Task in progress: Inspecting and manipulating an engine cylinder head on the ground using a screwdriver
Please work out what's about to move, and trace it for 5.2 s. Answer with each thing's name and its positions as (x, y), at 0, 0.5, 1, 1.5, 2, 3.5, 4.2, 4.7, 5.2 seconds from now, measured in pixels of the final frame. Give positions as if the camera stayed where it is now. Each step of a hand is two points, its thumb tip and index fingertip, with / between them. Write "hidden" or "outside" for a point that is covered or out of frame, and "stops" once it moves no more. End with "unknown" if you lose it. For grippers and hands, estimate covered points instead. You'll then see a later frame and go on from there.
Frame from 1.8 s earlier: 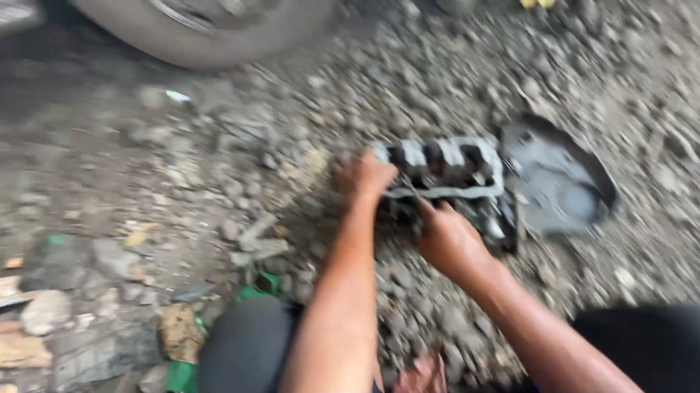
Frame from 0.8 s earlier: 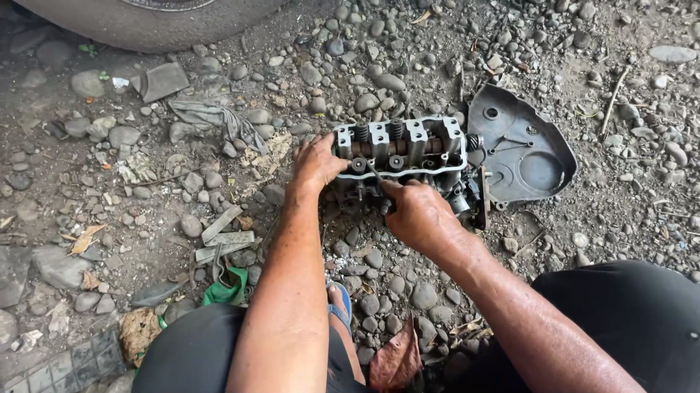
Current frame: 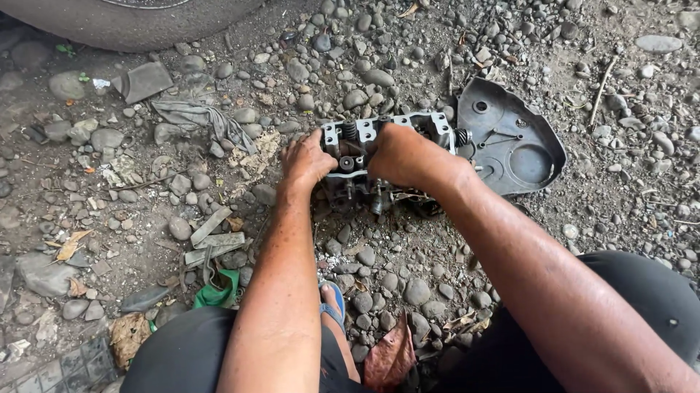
right hand: (368, 171)/(364, 167) (370, 171)/(362, 170) (365, 170)/(359, 168) (367, 169)/(363, 174) (369, 168)/(366, 172) (368, 163)/(370, 173) (366, 167)/(364, 169) (384, 176)/(373, 176) (428, 151)/(416, 136)

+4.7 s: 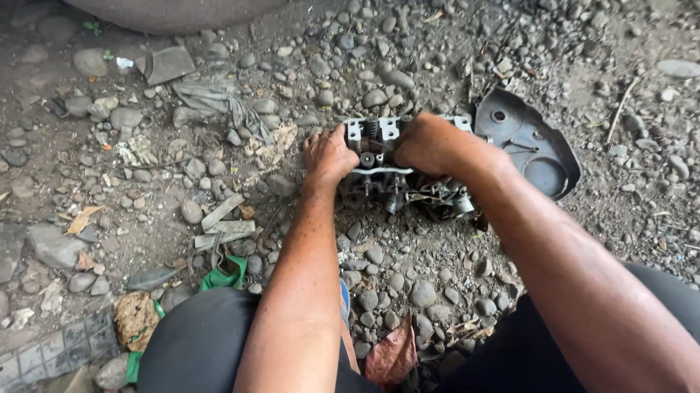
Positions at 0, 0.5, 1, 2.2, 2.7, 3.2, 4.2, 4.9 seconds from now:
screwdriver with dark and orange handle: hidden hidden (438, 173) (426, 177) (427, 181) (427, 180) (424, 180) (425, 175)
right hand: (408, 172)/(396, 172) (456, 151)/(443, 135) (433, 198)/(432, 177) (410, 219)/(413, 197) (416, 213)/(420, 184) (408, 223)/(413, 195) (416, 221)/(417, 192) (412, 212)/(413, 188)

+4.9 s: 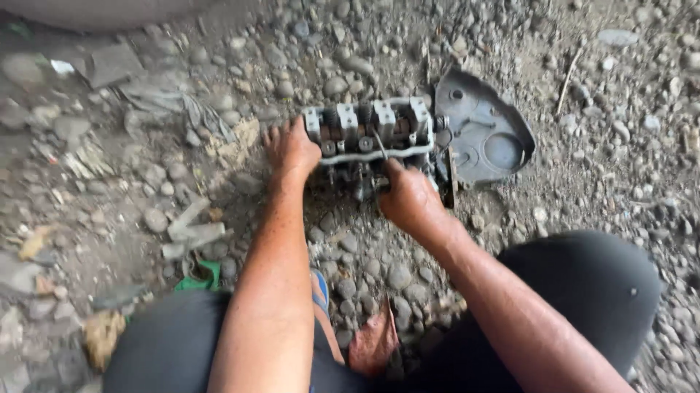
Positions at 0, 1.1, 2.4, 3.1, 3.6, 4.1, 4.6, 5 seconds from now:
screwdriver with dark and orange handle: (387, 159) (425, 172) (412, 171) (409, 164) (408, 170) (407, 161) (404, 155) (405, 150)
left hand: (304, 137)/(301, 121) (304, 141)/(301, 131) (314, 134)/(298, 128) (317, 133)/(298, 124) (311, 134)/(295, 125) (314, 137)/(297, 129) (320, 138)/(302, 131) (320, 141)/(303, 132)
right hand: (377, 198)/(377, 174) (423, 215)/(417, 187) (407, 213)/(409, 182) (409, 211)/(407, 184) (409, 208)/(403, 185) (404, 197)/(404, 170) (398, 195)/(398, 163) (398, 188)/(400, 153)

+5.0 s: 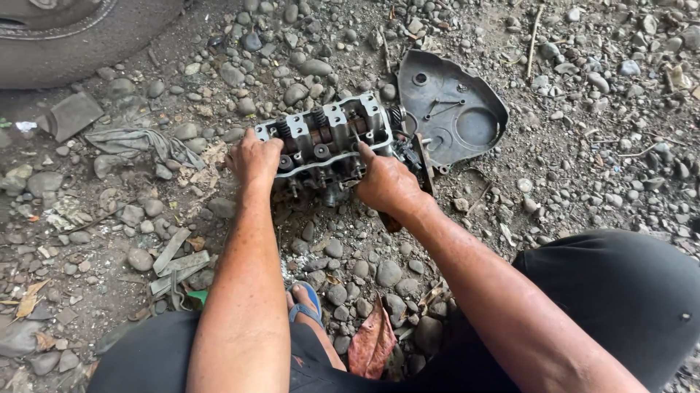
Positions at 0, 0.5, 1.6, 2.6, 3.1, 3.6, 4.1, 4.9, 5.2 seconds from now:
screwdriver with dark and orange handle: (361, 146) (361, 148) (361, 145) (361, 149) (364, 149) (369, 147) (380, 187) (414, 117) (416, 120)
left hand: (276, 152)/(261, 146) (276, 151)/(261, 145) (276, 148)/(261, 142) (275, 151)/(259, 143) (277, 150)/(260, 145) (278, 151)/(261, 146) (277, 151)/(258, 145) (275, 130)/(249, 102) (350, 122)/(356, 112)
right hand: (359, 187)/(358, 150) (361, 193)/(359, 154) (363, 188)/(357, 148) (366, 192)/(357, 152) (365, 191)/(358, 150) (373, 184)/(358, 146) (358, 181)/(350, 147) (415, 97)/(393, 93) (418, 103)/(399, 95)

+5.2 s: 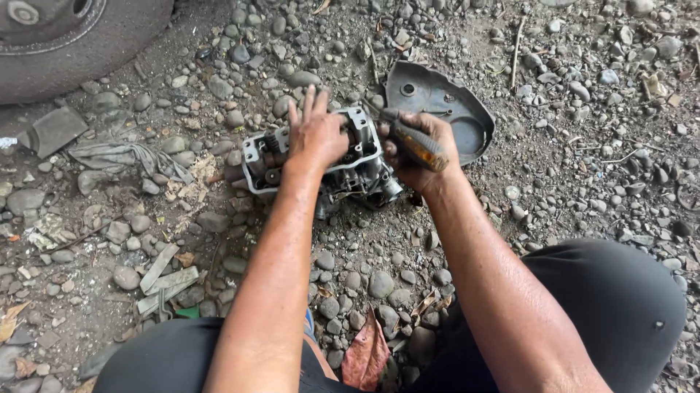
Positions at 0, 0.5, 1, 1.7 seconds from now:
screwdriver with dark and orange handle: (405, 135) (394, 139) (402, 143) (398, 106)
left hand: (340, 137)/(346, 127) (341, 141)/(349, 131) (344, 127)/(347, 124) (354, 115)/(356, 102)
right hand: (407, 119)/(387, 111) (393, 124)/(378, 116) (398, 123)/(383, 115) (403, 92)/(388, 77)

